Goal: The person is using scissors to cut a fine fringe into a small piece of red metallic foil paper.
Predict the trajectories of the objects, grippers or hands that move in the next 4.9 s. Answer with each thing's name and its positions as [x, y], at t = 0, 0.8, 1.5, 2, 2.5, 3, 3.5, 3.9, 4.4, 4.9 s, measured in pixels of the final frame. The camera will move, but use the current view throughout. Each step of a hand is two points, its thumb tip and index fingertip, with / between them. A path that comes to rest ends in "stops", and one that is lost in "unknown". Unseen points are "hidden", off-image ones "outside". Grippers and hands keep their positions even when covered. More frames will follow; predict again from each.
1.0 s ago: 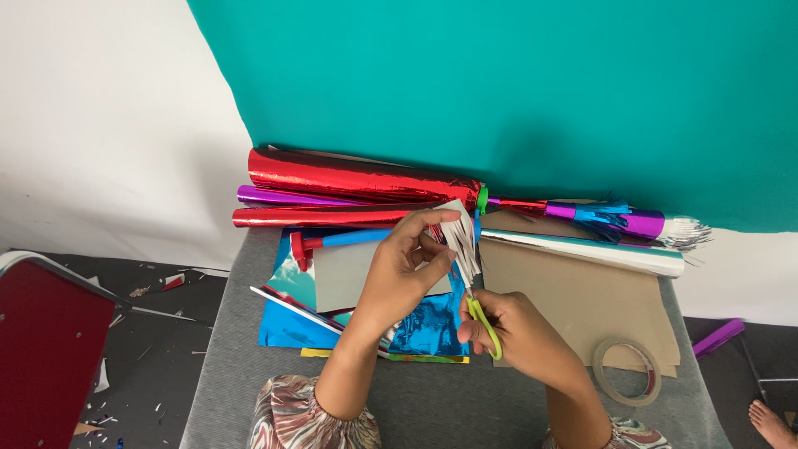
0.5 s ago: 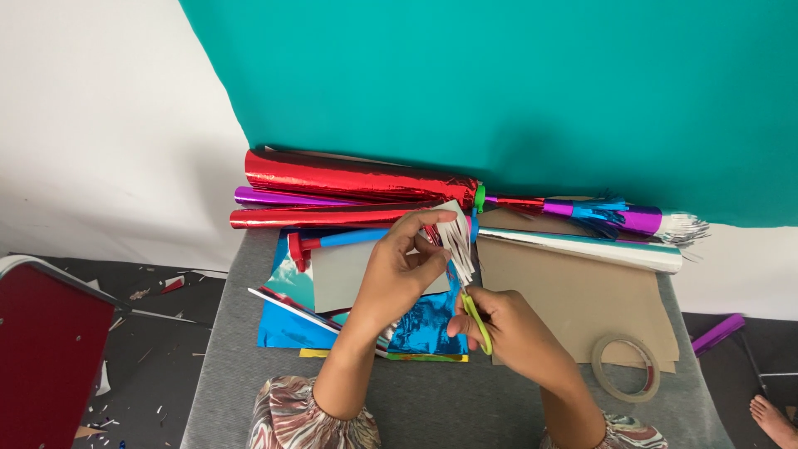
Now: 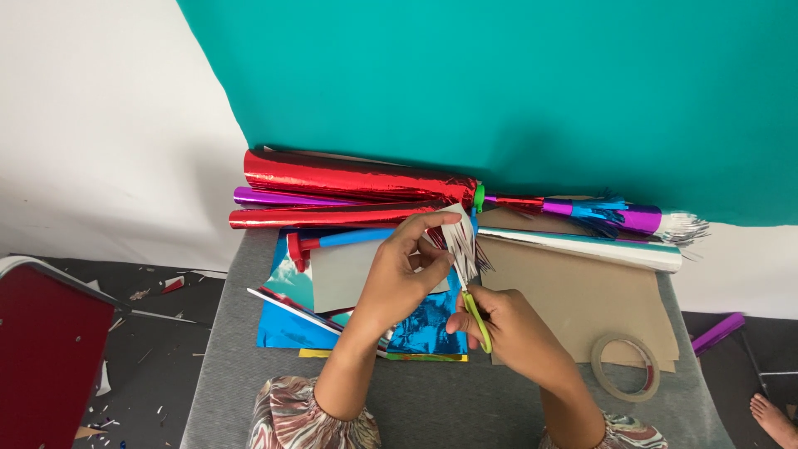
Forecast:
scissors with lime-green handles: [469, 301] [474, 294] [473, 300] [472, 299] [473, 297] [474, 296] [480, 315] [534, 283] [520, 284] [591, 268]
fringed red metallic foil piece: [460, 243] [470, 243] [465, 244] [467, 247] [472, 250] [474, 251] [465, 251] [454, 279] [476, 281] [506, 282]
left hand: [446, 265]/[459, 220] [456, 273]/[472, 224] [450, 259]/[461, 226] [452, 267]/[466, 230] [452, 276]/[470, 237] [456, 279]/[473, 240] [441, 266]/[460, 224] [450, 266]/[456, 262] [474, 288]/[469, 284] [488, 312]/[485, 268]
right hand: [451, 319]/[455, 321] [457, 312]/[461, 320] [454, 320]/[460, 323] [454, 317]/[457, 320] [454, 314]/[458, 318] [457, 312]/[459, 322] [460, 348]/[472, 335] [473, 301]/[490, 271] [480, 300]/[497, 279] [526, 268]/[558, 258]

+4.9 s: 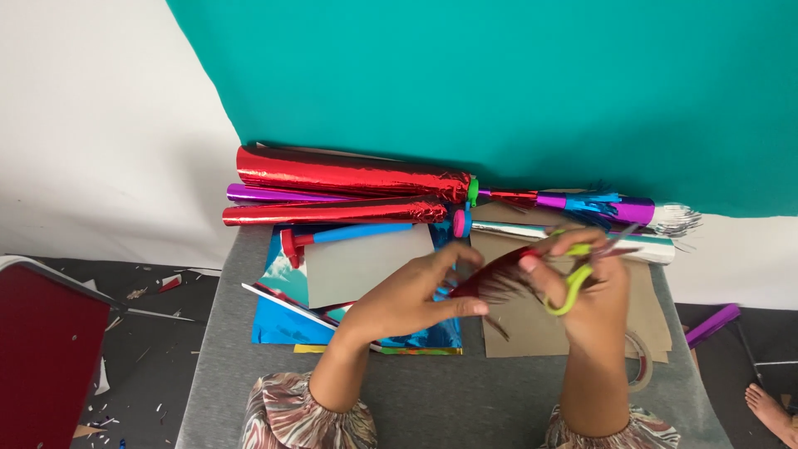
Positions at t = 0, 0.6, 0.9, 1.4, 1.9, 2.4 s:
scissors with lime-green handles: [583, 262] [609, 245] [617, 247] [639, 290] [625, 354] [608, 325]
fringed red metallic foil piece: [499, 277] [533, 257] [509, 281] [443, 354] [449, 342] [451, 336]
roll of clear tape: [620, 360] [620, 360] [620, 360] [620, 360] [610, 353] [548, 302]
left hand: [482, 306]/[478, 263] [489, 313]/[492, 280] [479, 284]/[486, 275] [439, 326]/[438, 324] [432, 326]/[442, 315] [477, 320]/[486, 316]
right hand: [520, 263]/[551, 253] [551, 240]/[582, 238] [557, 249]/[588, 243] [586, 297]/[611, 277] [591, 367]/[624, 354] [555, 321]/[581, 320]

